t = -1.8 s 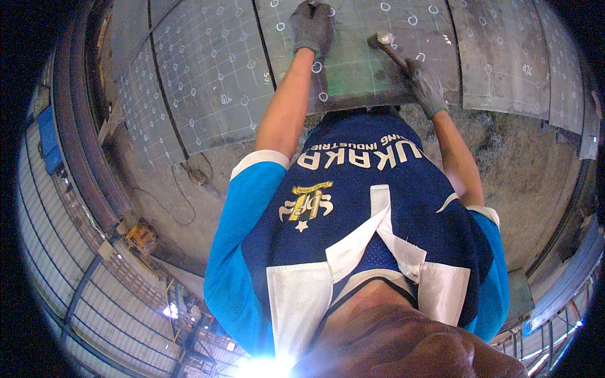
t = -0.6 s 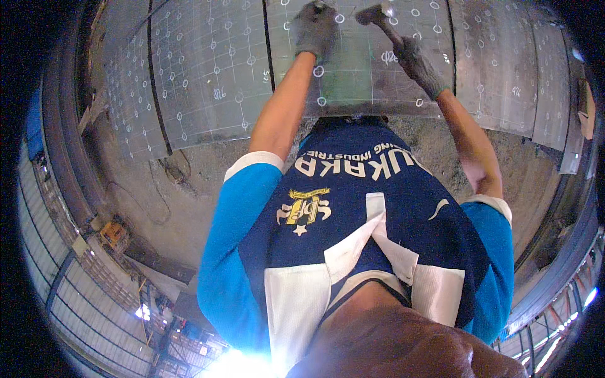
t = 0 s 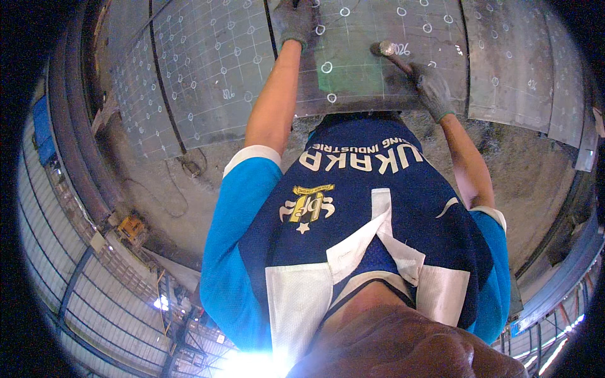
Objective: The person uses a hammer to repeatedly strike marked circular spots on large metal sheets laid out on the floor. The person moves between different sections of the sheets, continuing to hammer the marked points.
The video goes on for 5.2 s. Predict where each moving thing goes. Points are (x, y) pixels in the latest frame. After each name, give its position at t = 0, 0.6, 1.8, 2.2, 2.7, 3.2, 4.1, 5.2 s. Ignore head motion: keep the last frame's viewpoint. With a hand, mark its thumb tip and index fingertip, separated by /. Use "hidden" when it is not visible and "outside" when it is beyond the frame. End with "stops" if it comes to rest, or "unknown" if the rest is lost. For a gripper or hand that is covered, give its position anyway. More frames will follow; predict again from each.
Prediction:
steel hammer: (395, 58) (395, 57) (398, 49) (394, 50) (390, 51) (378, 36) (405, 46) (403, 52)
small metal center punch: (296, 3) (295, 2) outside outside outside outside outside hidden
right hand: (417, 80)/(413, 70) (416, 80)/(413, 69) (415, 67)/(414, 57) (417, 72)/(412, 59) (414, 80)/(410, 69) (397, 52)/(395, 46) (417, 64)/(417, 57) (419, 82)/(417, 70)

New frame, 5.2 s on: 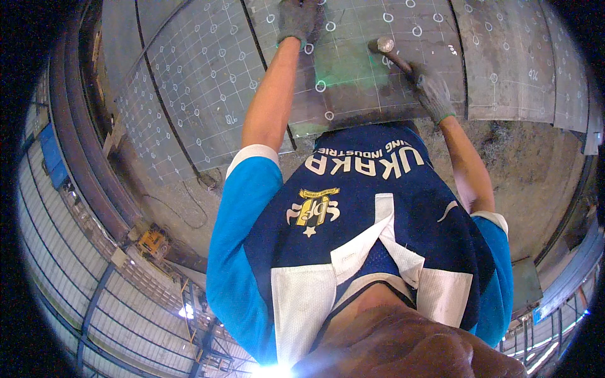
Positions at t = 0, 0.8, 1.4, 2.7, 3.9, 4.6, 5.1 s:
steel hammer: (394, 55) (395, 55) (395, 53) (387, 50) (386, 49) outside (370, 38)
right hand: (414, 83)/(411, 71) (414, 87)/(412, 73) (414, 79)/(413, 66) (411, 67)/(406, 56) (405, 65)/(402, 54) (353, 1)/outside (400, 52)/(391, 40)

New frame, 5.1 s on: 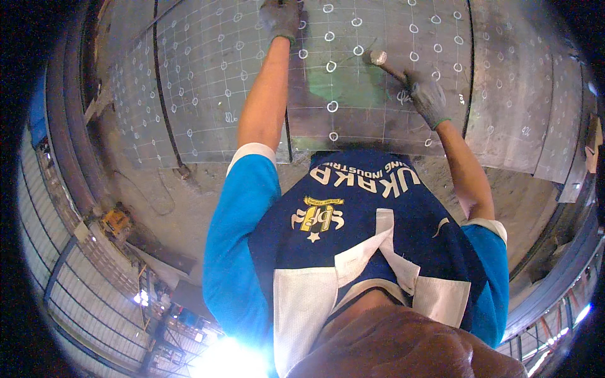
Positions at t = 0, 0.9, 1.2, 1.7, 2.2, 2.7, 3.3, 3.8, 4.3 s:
steel hammer: (389, 68) (389, 66) (364, 8) (354, 13) (411, 71) (407, 70) (402, 54) outside (400, 56)
right hand: (413, 88)/(408, 75) (411, 86)/(407, 72) (374, 18)/(374, 10) (370, 35)/(371, 26) (429, 93)/(427, 80) (426, 93)/(424, 83) (426, 76)/(423, 67) outside (423, 74)/(419, 64)

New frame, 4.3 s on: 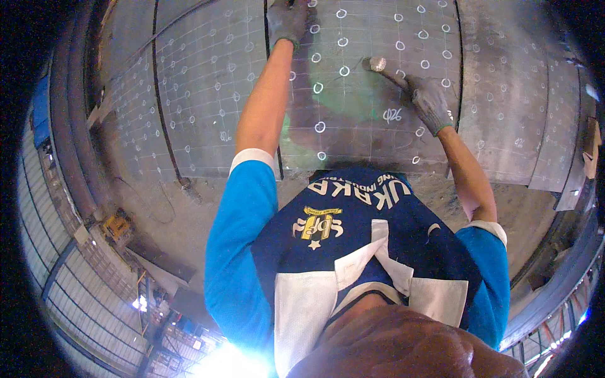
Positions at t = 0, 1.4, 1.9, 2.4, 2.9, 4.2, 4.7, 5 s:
steel hammer: (389, 74) (390, 70) (387, 64) (384, 58) (382, 61) hidden (385, 53) (391, 71)
right hand: (412, 92)/(408, 81) (410, 88)/(407, 77) outside (405, 75)/(405, 69) (406, 78)/(404, 71) outside (405, 72)/(403, 60) (416, 93)/(413, 83)

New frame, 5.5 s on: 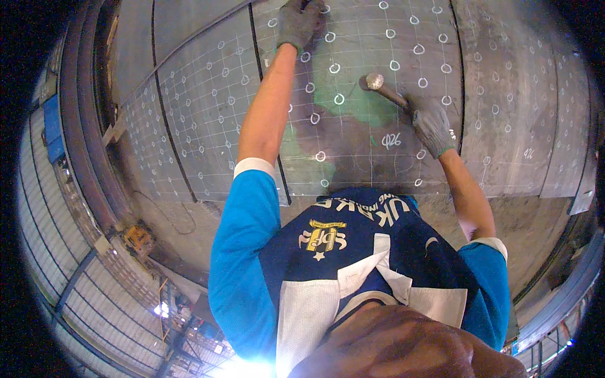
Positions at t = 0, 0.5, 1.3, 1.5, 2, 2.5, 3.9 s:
steel hammer: (386, 91) (385, 89) outside outside (387, 87) (385, 87) (367, 32)
small metal center punch: (304, 4) (303, 5) outside outside outside stops
left hand: (319, 1)/(318, 1) outside/(316, 1) (322, 4)/outside (330, 4)/outside outside outside outside
right hand: (415, 114)/(410, 104) (416, 116)/(412, 105) (382, 6)/outside (391, 14)/(390, 7) (414, 104)/(408, 90) (410, 102)/(406, 93) (385, 44)/(388, 42)

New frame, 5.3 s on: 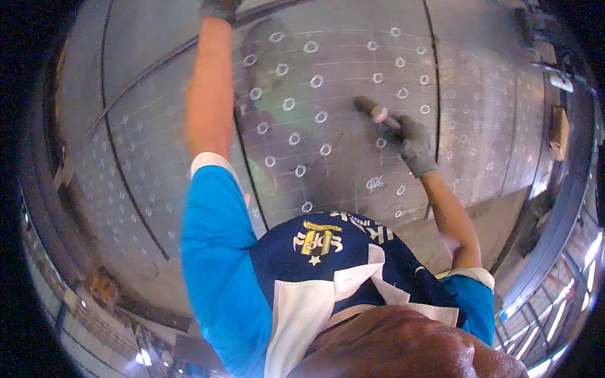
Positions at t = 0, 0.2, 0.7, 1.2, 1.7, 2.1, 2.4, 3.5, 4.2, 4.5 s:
steel hammer: (384, 116) (378, 107) (374, 105) (366, 111) (361, 108) (360, 93) (326, 20) (368, 104) (361, 94) (351, 99)
small metal center punch: hidden hidden (236, 34) (243, 34) (243, 36) (248, 35) (256, 22) (220, 248) (232, 237) (229, 235)
left hand: outside (193, 9)/(203, 6) (252, 36)/(251, 32) (262, 31)/(258, 27) (261, 30)/(256, 28) (263, 27)/(255, 19) (265, 25)/(259, 13) (229, 248)/(224, 241) (237, 235)/(234, 231) (236, 235)/(233, 228)
right hand: (395, 130)/(394, 118) (395, 123)/(394, 111) (398, 122)/(394, 110) (396, 130)/(390, 116) (392, 131)/(387, 119) (388, 111)/(385, 98) (327, 25)/(327, 12) (387, 125)/(385, 112) (385, 113)/(383, 102) (374, 116)/(375, 101)

